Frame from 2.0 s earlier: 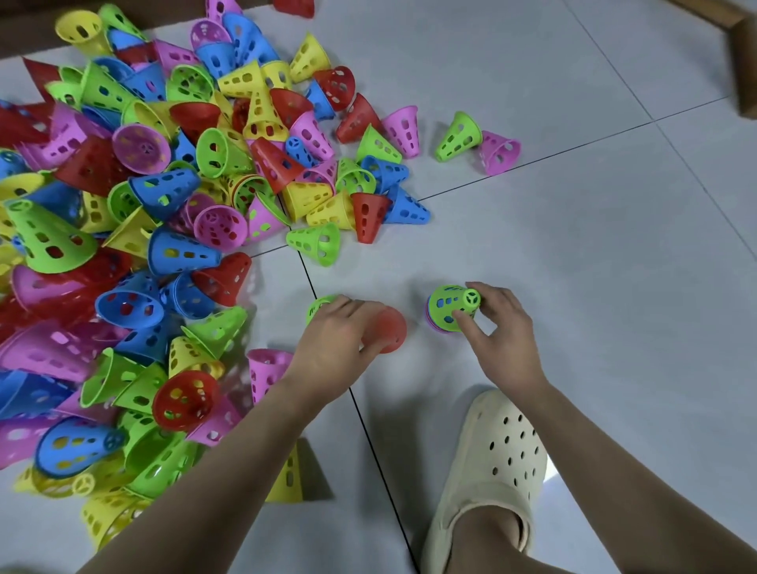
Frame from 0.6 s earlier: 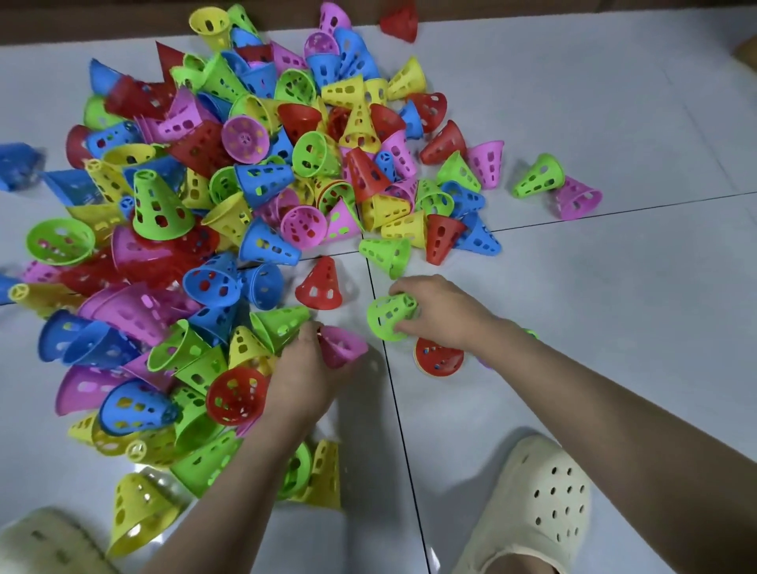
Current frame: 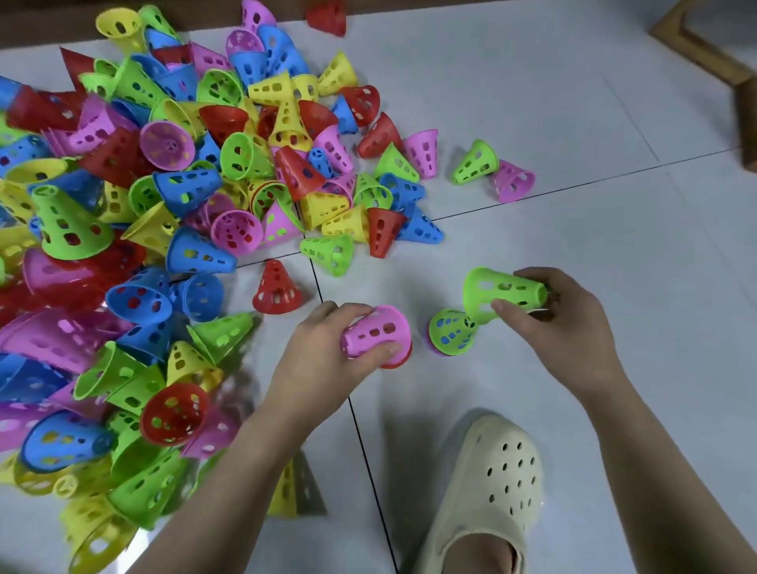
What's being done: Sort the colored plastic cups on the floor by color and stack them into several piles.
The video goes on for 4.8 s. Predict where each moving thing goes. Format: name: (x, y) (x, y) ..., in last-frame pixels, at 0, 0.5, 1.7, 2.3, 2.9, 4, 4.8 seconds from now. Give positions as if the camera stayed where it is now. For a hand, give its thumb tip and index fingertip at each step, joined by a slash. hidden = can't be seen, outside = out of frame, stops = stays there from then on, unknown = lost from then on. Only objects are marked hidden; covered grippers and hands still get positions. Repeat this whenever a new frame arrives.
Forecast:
pink plastic cup: (378, 333) (397, 341) (388, 352) hidden hidden hidden hidden
green plastic cup: (503, 293) (457, 331) (448, 333) (448, 333) hidden hidden hidden
red plastic cup: (276, 289) (276, 289) (306, 286) (390, 321) (377, 345) (360, 340) hidden
blue plastic cup: (419, 226) (419, 226) (418, 226) (435, 230) (459, 340) (403, 330) (403, 330)
green plastic cup: (328, 252) (328, 252) (328, 252) (328, 252) (328, 252) (333, 277) (364, 339)
red plastic cup: (383, 230) (383, 230) (383, 230) (383, 230) (383, 230) (417, 287) (425, 320)
left hand: (392, 346)/(375, 312) (412, 356)/(400, 321) (315, 294)/(299, 283) (411, 342)/(401, 299) (383, 359)/(382, 326) (338, 289)/(315, 271) (374, 346)/(370, 315)
right hand: (498, 303)/(514, 280) (461, 347)/(463, 317) (421, 244)/(435, 210) (431, 239)/(432, 225) (460, 353)/(465, 327) (412, 300)/(426, 291) (423, 330)/(430, 300)

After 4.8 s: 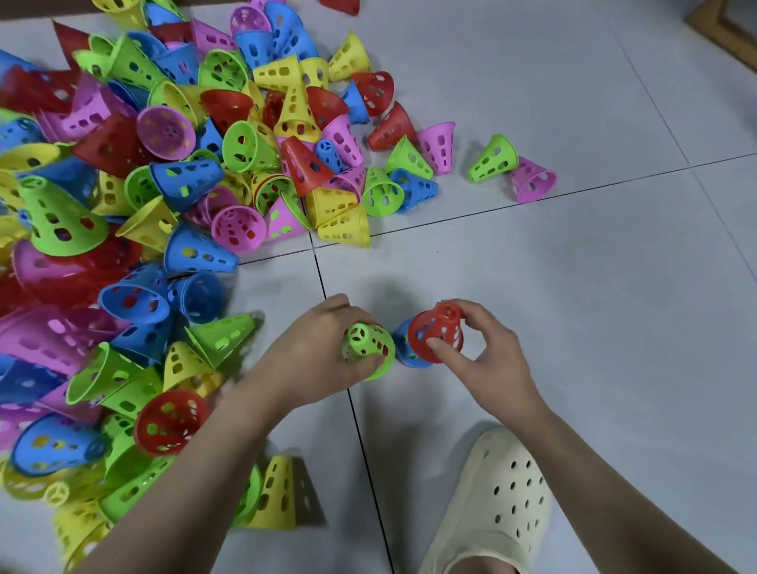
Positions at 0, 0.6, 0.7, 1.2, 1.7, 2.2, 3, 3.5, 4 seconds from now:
red plastic cup: (435, 333) (418, 341) (418, 341) (404, 350) (404, 350) (404, 350) (404, 350) hidden hidden
green plastic cup: (222, 337) (222, 337) (222, 337) (231, 335) (241, 336) (318, 324) (364, 354) stops
yellow plastic cup: (274, 495) (274, 495) (274, 495) (274, 495) (269, 501) (282, 489) (437, 344) (411, 355) (411, 355)
green plastic cup: (193, 520) (193, 520) (193, 520) (193, 520) (193, 520) (193, 520) (193, 520) (193, 520) outside
left hand: (380, 359)/(377, 324) (379, 363)/(373, 308) (358, 362)/(349, 294) (244, 346)/(207, 325) (248, 353)/(223, 326) (335, 351)/(307, 322) (365, 376)/(359, 335) (207, 409)/(247, 364) outside/(220, 533)
right hand: (433, 343)/(441, 311) (417, 358)/(426, 324) (414, 360)/(426, 324) (365, 398)/(373, 402) (273, 470)/(314, 482) (279, 463)/(304, 473) (443, 351)/(459, 320) (414, 354)/(425, 314) outside/(268, 526)

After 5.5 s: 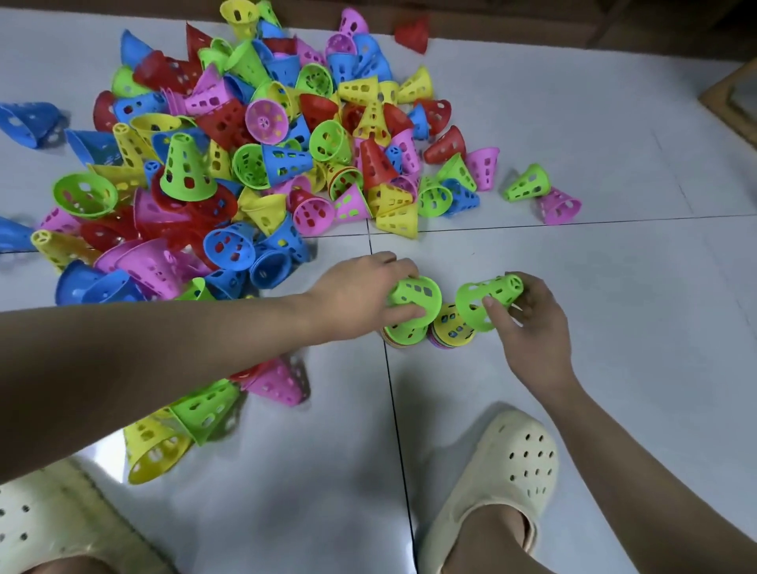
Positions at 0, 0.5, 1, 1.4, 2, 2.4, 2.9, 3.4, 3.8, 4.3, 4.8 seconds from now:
green plastic cup: (487, 301) (475, 313) (456, 324) (443, 317) (443, 317) (443, 317) (443, 317) (443, 317) (443, 317) (443, 317) hidden
green plastic cup: (414, 301) (414, 317) (404, 320) stops
red plastic cup: (246, 373) (246, 373) (246, 373) (246, 373) (234, 341) (221, 330) (250, 322) (272, 326) (305, 316) (398, 294) (417, 286)
pink plastic cup: (277, 382) (277, 382) (277, 382) (277, 382) (271, 380) (281, 361) (301, 340) (332, 315) (399, 303) (474, 311) (459, 321)
left hand: (424, 306)/(416, 270) (417, 323)/(414, 291) (303, 349)/(306, 317) (232, 395)/(266, 318) (246, 374)/(250, 314) (231, 360)/(218, 309) (263, 349)/(241, 300) (298, 347)/(288, 310) (325, 337)/(312, 302) (409, 321)/(403, 282) (427, 310)/(423, 272)
right hand: (490, 299)/(506, 278) (487, 319)/(497, 298) (459, 315)/(463, 298) (322, 396)/(314, 358) (262, 407)/(284, 384) (292, 376)/(304, 374) (313, 353)/(315, 337) (335, 317)/(330, 313) (401, 300)/(400, 303) (466, 314)/(485, 295) (467, 321)/(479, 300)

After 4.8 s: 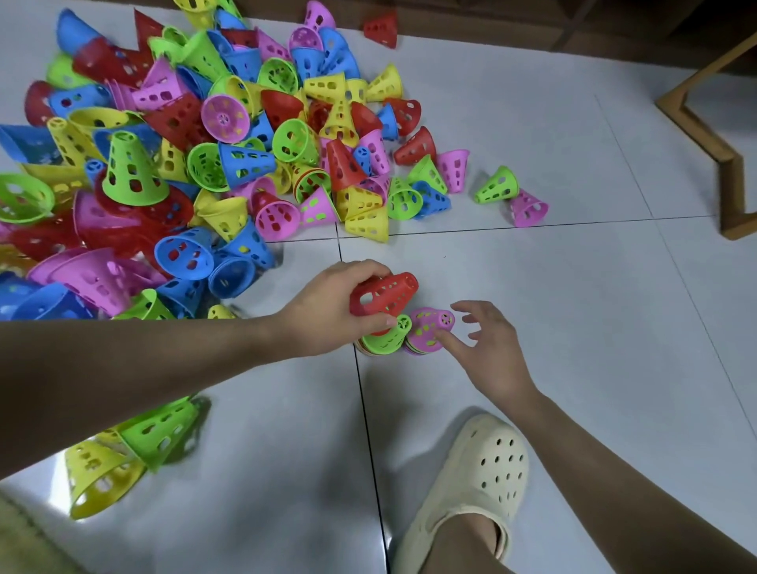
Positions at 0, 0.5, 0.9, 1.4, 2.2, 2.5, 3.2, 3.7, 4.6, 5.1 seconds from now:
red plastic cup: (384, 296) (383, 322) (379, 327) (379, 327) (379, 327) (379, 327) (379, 327) (379, 327) hidden hidden
yellow plastic cup: (221, 312) (221, 312) (221, 312) (221, 312) (234, 343) (258, 345) (424, 294) (434, 322) (427, 327) (423, 328)
green plastic cup: (161, 344) (161, 344) (161, 344) (161, 344) (180, 349) (174, 328) (308, 309) (367, 317) (358, 340) (353, 341)
left hand: (395, 321)/(390, 281) (391, 340)/(393, 303) (339, 325)/(358, 297) (146, 330)/(168, 302) (157, 365)/(184, 314) (184, 356)/(173, 307) (323, 334)/(324, 282) (371, 338)/(369, 292) (358, 351)/(366, 315) (209, 351)/(223, 312)
right hand: (437, 330)/(449, 308) (439, 335)/(447, 312) (434, 318)/(436, 300) (291, 340)/(289, 320) (227, 351)/(242, 342) (248, 358)/(263, 348) (410, 309)/(430, 288) (431, 335)/(441, 311) (427, 339)/(436, 314) (332, 349)/(340, 315)

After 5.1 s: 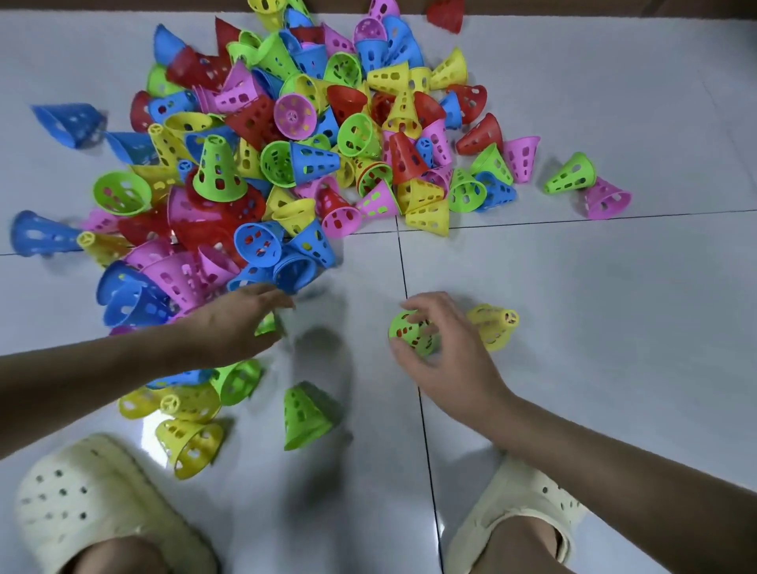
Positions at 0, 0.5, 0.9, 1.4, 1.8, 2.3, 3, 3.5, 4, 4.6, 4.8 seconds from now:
green plastic cup: (265, 322) (224, 318) (237, 327) (287, 315) (376, 307) (419, 332) (408, 335) stops
green plastic cup: (304, 418) (295, 418) (332, 410) (367, 402) (465, 304) (508, 307) (488, 325) (477, 332) stops
blue plastic cup: (259, 243) (259, 243) (259, 243) (259, 243) (259, 243) (259, 243) (259, 243) (259, 243) (268, 254) (292, 301) (297, 305)
blue plastic cup: (295, 270) (295, 270) (295, 270) (295, 270) (295, 270) (295, 270) (295, 270) (295, 270) (295, 270) (328, 305) (332, 302)
left hand: (280, 337)/(292, 301) (244, 335)/(236, 290) (253, 349)/(233, 300) (301, 318)/(294, 289) (390, 320)/(382, 286) (425, 348)/(423, 313) (362, 335)/(368, 291) (260, 270)/(241, 216) (277, 261)/(257, 238) (281, 275)/(286, 272) (291, 276)/(278, 289)
right hand: (395, 343)/(403, 310) (294, 457)/(288, 423) (328, 434)/(312, 392) (365, 413)/(353, 393) (459, 311)/(479, 262) (502, 317)/(522, 274) (479, 341)/(510, 295) (397, 283)/(405, 238) (329, 269)/(345, 240) (313, 283)/(323, 273) (315, 278)/(332, 261)

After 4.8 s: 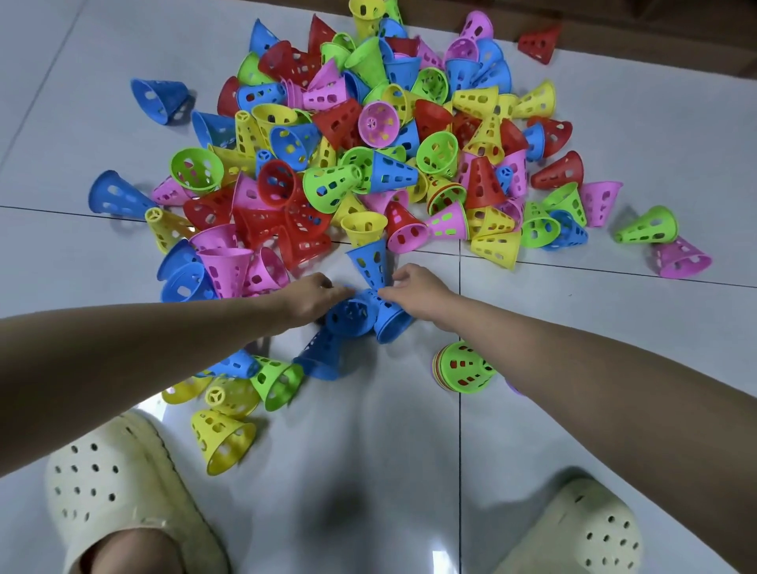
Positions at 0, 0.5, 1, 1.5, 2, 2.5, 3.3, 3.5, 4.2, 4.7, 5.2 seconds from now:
blue plastic cup: (351, 315) (357, 296) (349, 206) (362, 223) (471, 338) (469, 367) (469, 371) (469, 371) (469, 371) (469, 371) hidden
blue plastic cup: (392, 320) (395, 317) (382, 311) (433, 267) (578, 333) (586, 368) (552, 379) (552, 379) (552, 379) (552, 379) hidden
blue plastic cup: hidden hidden hidden (427, 320) (427, 320) (427, 320) (426, 323) (424, 322) (495, 296) (586, 337) (561, 375)
blue plastic cup: (319, 355) (319, 355) (319, 355) (319, 355) hidden hidden (315, 348) (315, 351) (363, 338) (501, 353) (495, 370)
left hand: (355, 285)/(335, 295) (358, 278)/(348, 292) (354, 199)/(338, 194) (372, 222)/(354, 213) (479, 355)/(481, 314) (468, 377)/(486, 348) (315, 376)/(334, 315) (309, 376)/(319, 325) (365, 366)/(353, 327) (485, 385)/(496, 331) (475, 388)/(486, 341)
right hand: (376, 291)/(392, 275) (400, 257)/(414, 251) (370, 323)/(392, 301) (425, 270)/(433, 260) (565, 340)/(588, 315) (578, 378)/(596, 349) (430, 341)/(426, 304) (425, 335)/(419, 307) (500, 301)/(502, 280) (597, 353)/(601, 326) (578, 395)/(574, 363)

